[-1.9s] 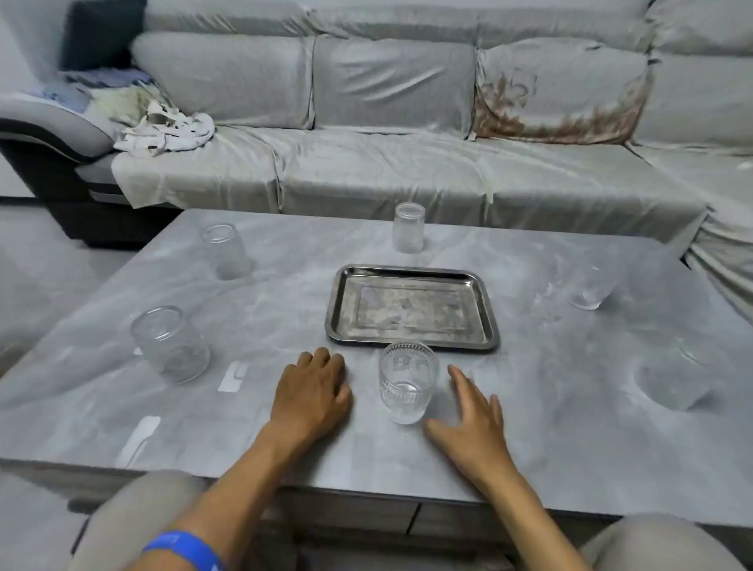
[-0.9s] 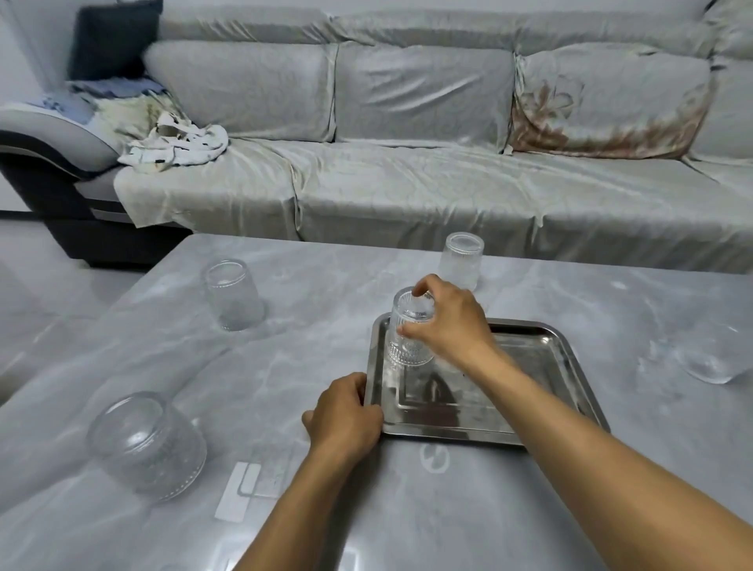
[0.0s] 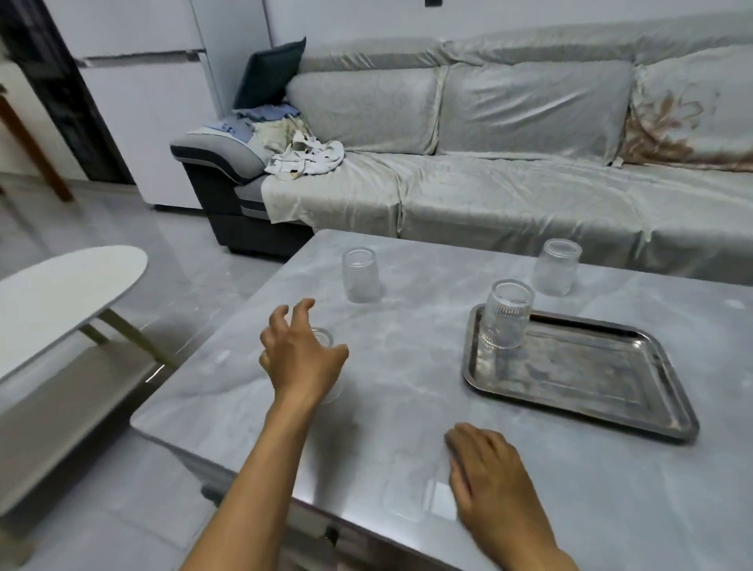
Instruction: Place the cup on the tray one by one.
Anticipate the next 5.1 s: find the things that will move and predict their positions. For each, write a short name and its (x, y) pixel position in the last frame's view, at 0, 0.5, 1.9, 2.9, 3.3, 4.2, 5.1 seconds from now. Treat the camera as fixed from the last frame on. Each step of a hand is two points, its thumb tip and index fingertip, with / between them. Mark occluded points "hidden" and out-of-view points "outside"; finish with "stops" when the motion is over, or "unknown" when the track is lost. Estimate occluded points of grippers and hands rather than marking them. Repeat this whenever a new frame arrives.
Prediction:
clear ribbed glass cup: (321, 363) (384, 332) (558, 322) (564, 320) stops
clear ribbed glass cup: hidden hidden hidden outside (731, 347) (612, 332) (620, 327)
left hand: (340, 350)/(311, 310) (407, 324)/(359, 295) (468, 363)/(470, 364) (589, 394)/(601, 388) (609, 425)/(607, 407) (555, 418)/(553, 402) (570, 422)/(561, 405)
right hand: (458, 471)/(448, 442) (442, 431)/(440, 360) (525, 334)/(570, 307) outside outside/(731, 339) (593, 342)/(647, 296) outside

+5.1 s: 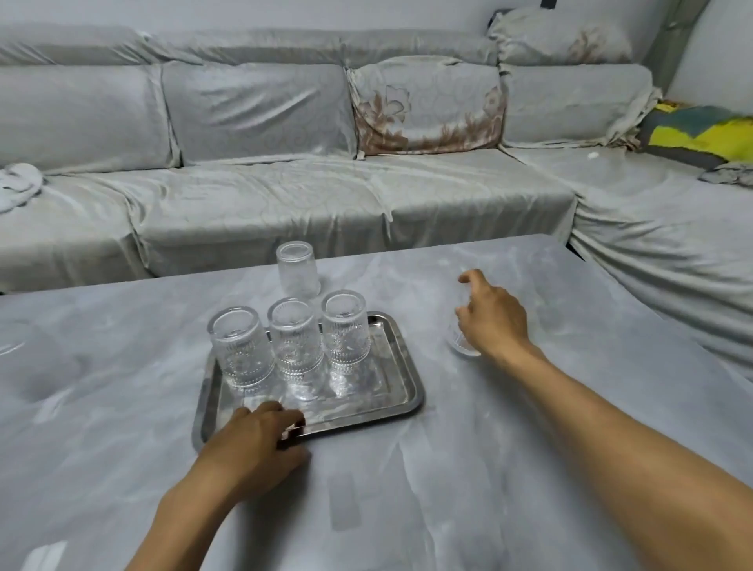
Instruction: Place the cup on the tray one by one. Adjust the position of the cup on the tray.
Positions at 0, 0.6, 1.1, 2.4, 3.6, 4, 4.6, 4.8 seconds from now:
clear ribbed glass cup: (469, 324) (236, 349) (211, 379) (231, 397) stops
clear ribbed glass cup: (33, 359) (33, 359) (33, 359) (24, 362) (295, 380) stops
left hand: (308, 450)/(305, 429) (242, 352)/(207, 329) (231, 362)/(184, 354) (55, 347)/outside (188, 429)/(205, 417) (161, 398)/(172, 387) (178, 381)/(166, 353) (177, 382)/(165, 354)
right hand: (465, 304)/(464, 275) (273, 332)/(284, 331) (278, 352)/(286, 334) (153, 533)/(126, 457) (275, 408)/(298, 346) (285, 358)/(300, 318) (285, 274)/(276, 228) (293, 275)/(283, 240)

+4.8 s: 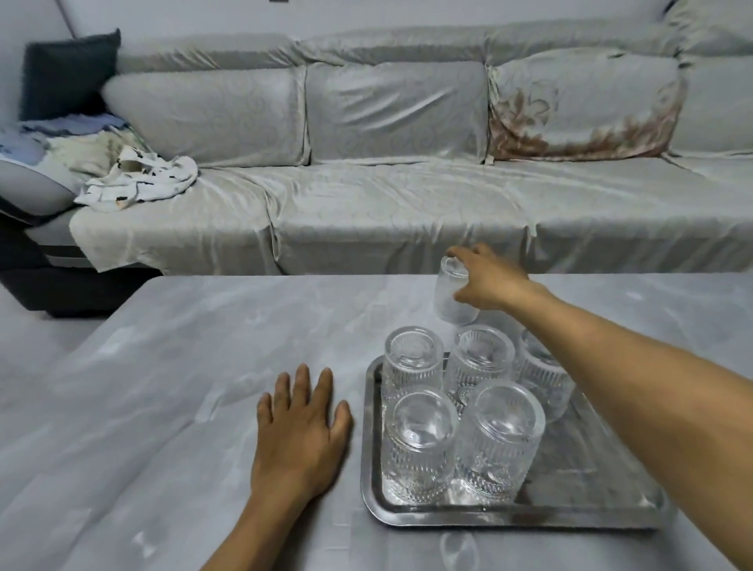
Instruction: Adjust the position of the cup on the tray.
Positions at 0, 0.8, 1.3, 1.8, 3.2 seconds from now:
clear ribbed glass cup: (456, 288) (680, 294) (607, 457) (574, 442) (589, 459)
left hand: (343, 402)/(325, 364) (314, 401)/(313, 379) (382, 435)/(375, 398) (364, 461)/(366, 399) (423, 392)/(418, 345)
right hand: (464, 292)/(453, 250) (697, 290)/(735, 231) (592, 457)/(606, 405) (660, 494)/(627, 390) (505, 385)/(495, 343)

